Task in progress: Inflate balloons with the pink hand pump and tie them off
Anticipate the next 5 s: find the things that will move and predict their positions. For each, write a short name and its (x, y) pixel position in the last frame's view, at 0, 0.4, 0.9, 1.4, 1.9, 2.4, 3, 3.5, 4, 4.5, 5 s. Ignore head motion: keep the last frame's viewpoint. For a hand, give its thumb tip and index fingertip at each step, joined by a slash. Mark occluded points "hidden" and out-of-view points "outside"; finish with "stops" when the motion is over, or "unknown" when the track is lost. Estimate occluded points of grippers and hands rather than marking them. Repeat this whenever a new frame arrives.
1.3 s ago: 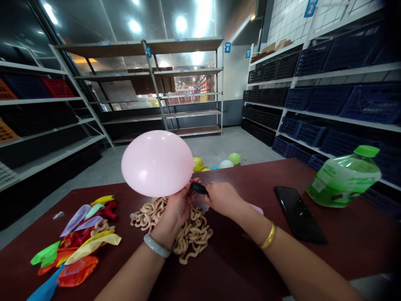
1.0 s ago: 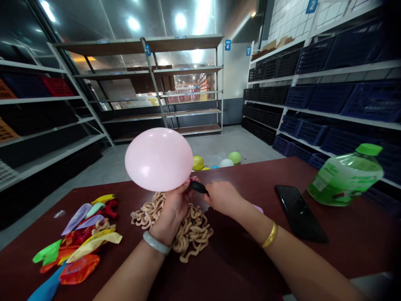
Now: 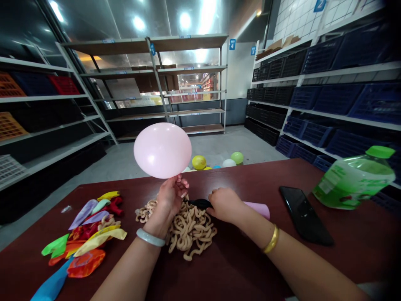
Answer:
pink balloon: (162, 150) (196, 155) (200, 151) (204, 150) (192, 140) (152, 143) (155, 148) (169, 148) (188, 148) (173, 146) (169, 148)
short piece of beige rope: hidden hidden hidden hidden hidden (170, 186) (180, 175) (171, 177) (148, 159) (173, 177) (172, 177)
left hand: (182, 177)/(180, 179) (207, 187)/(205, 193) (213, 190)/(211, 195) (211, 184)/(210, 195) (187, 174)/(188, 185) (149, 166)/(153, 173) (152, 168)/(155, 173) (170, 170)/(173, 172) (175, 173)/(174, 179) (174, 169)/(170, 177) (171, 169)/(167, 176)
right hand: (207, 209)/(213, 204) (200, 187)/(200, 195) (206, 179)/(209, 189) (207, 179)/(210, 188) (183, 174)/(187, 179) (169, 187)/(171, 187) (172, 166)/(169, 170) (169, 177)/(170, 179) (146, 163)/(142, 153) (174, 175)/(170, 179) (175, 173)/(175, 176)

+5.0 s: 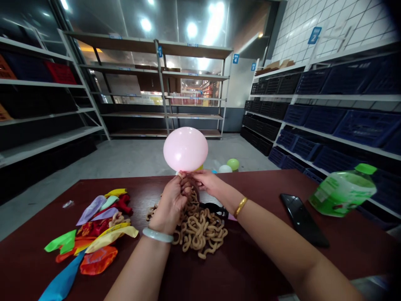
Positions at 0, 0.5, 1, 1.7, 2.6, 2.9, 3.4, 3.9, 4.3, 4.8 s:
pink balloon: (185, 150) (196, 148) (206, 155) (201, 151) (204, 147) (205, 149) (202, 149) (202, 154) (209, 156) (204, 155)
short piece of beige rope: (187, 177) (189, 177) (202, 183) (206, 187) (207, 182) (208, 183) (208, 183) (214, 182) (209, 179) (214, 181)
left hand: (188, 170)/(184, 176) (190, 171)/(193, 174) (205, 176)/(205, 182) (203, 183)/(205, 186) (206, 178)/(208, 185) (208, 178)/(209, 183) (209, 179)/(210, 183) (220, 182)/(219, 185) (215, 181)/(211, 184) (219, 181)/(215, 185)
right hand: (188, 174)/(187, 177) (191, 182)/(189, 185) (206, 181)/(202, 182) (208, 183)/(208, 185) (212, 177)/(209, 180) (212, 177)/(210, 176) (213, 176)/(212, 179) (223, 170)/(220, 170) (223, 171)/(219, 172) (227, 170)/(222, 170)

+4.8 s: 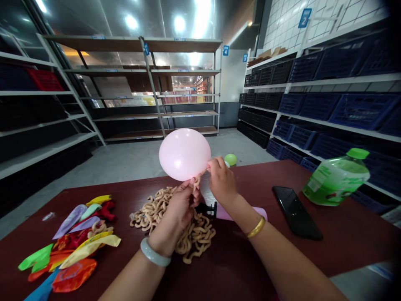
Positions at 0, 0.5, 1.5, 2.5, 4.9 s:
pale yellow balloon: (93, 247) (93, 247) (93, 247) (93, 247) (85, 240)
short piece of beige rope: (197, 181) (198, 178) (187, 183) (191, 181) hidden
left hand: (200, 181)/(197, 185) (194, 177)/(195, 185) (191, 178)/(189, 182) (193, 177)/(192, 186) (136, 173)/(148, 169)
right hand: (212, 168)/(207, 168) (213, 168)/(208, 169) (190, 183)/(192, 177) (202, 174)/(198, 176) (106, 214)/(114, 215)

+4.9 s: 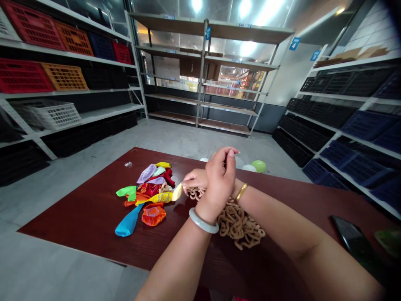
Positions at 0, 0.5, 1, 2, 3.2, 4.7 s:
pink hand pump with black nozzle: hidden hidden hidden (278, 199) (278, 196) (289, 197)
pale yellow balloon: (177, 191) (254, 156) (277, 175) (244, 163) (262, 161) (272, 161)
left hand: (233, 153)/(239, 153) (234, 157)/(237, 166) (262, 179)/(262, 178) (227, 158)/(230, 156) (253, 163)/(248, 164) (254, 164)/(253, 166)
right hand: (181, 177)/(184, 180) (244, 154)/(238, 161) (264, 178)/(261, 186) (263, 206)/(263, 199) (258, 201)/(258, 190) (257, 202)/(255, 190)

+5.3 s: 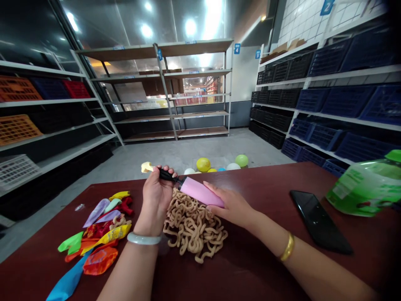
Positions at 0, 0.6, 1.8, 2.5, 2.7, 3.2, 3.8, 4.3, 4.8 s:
pink hand pump with black nozzle: (196, 190) (202, 190) (213, 186) (220, 190) (220, 188) (214, 190) (218, 190) stops
pale yellow balloon: (147, 167) (114, 168) (144, 158) (162, 164) (162, 162) (155, 164) (146, 167) (139, 167) (158, 168)
left hand: (157, 166)/(159, 168) (136, 168)/(140, 169) (172, 162)/(169, 166) (193, 173)/(192, 176) (192, 172)/(193, 169) (182, 169)/(181, 172) (177, 169)/(175, 174) (170, 168)/(167, 172) (187, 172)/(186, 175)
right hand: (209, 209)/(205, 183) (218, 205)/(210, 182) (217, 198)/(222, 188) (220, 199)/(226, 189) (222, 197)/(226, 188) (218, 199)/(223, 191) (225, 200)/(228, 191) (223, 199)/(226, 191) (226, 201)/(229, 192)

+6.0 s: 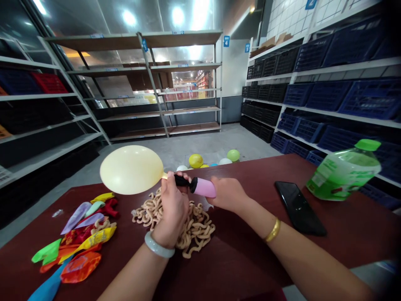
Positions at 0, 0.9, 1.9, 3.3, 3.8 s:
pink hand pump with black nozzle: (204, 187) (206, 188) (209, 186) (211, 188) (217, 185)
pale yellow balloon: (132, 170) (136, 169) (137, 178) (123, 171) (104, 169)
left hand: (177, 171)/(175, 176) (177, 172)/(176, 177) (181, 174)/(181, 177) (176, 170)/(175, 175) (161, 168)/(161, 172)
right hand: (209, 195)/(213, 187) (211, 196)/(215, 187) (214, 194)/(214, 183) (210, 194)/(212, 185) (217, 192)/(218, 183)

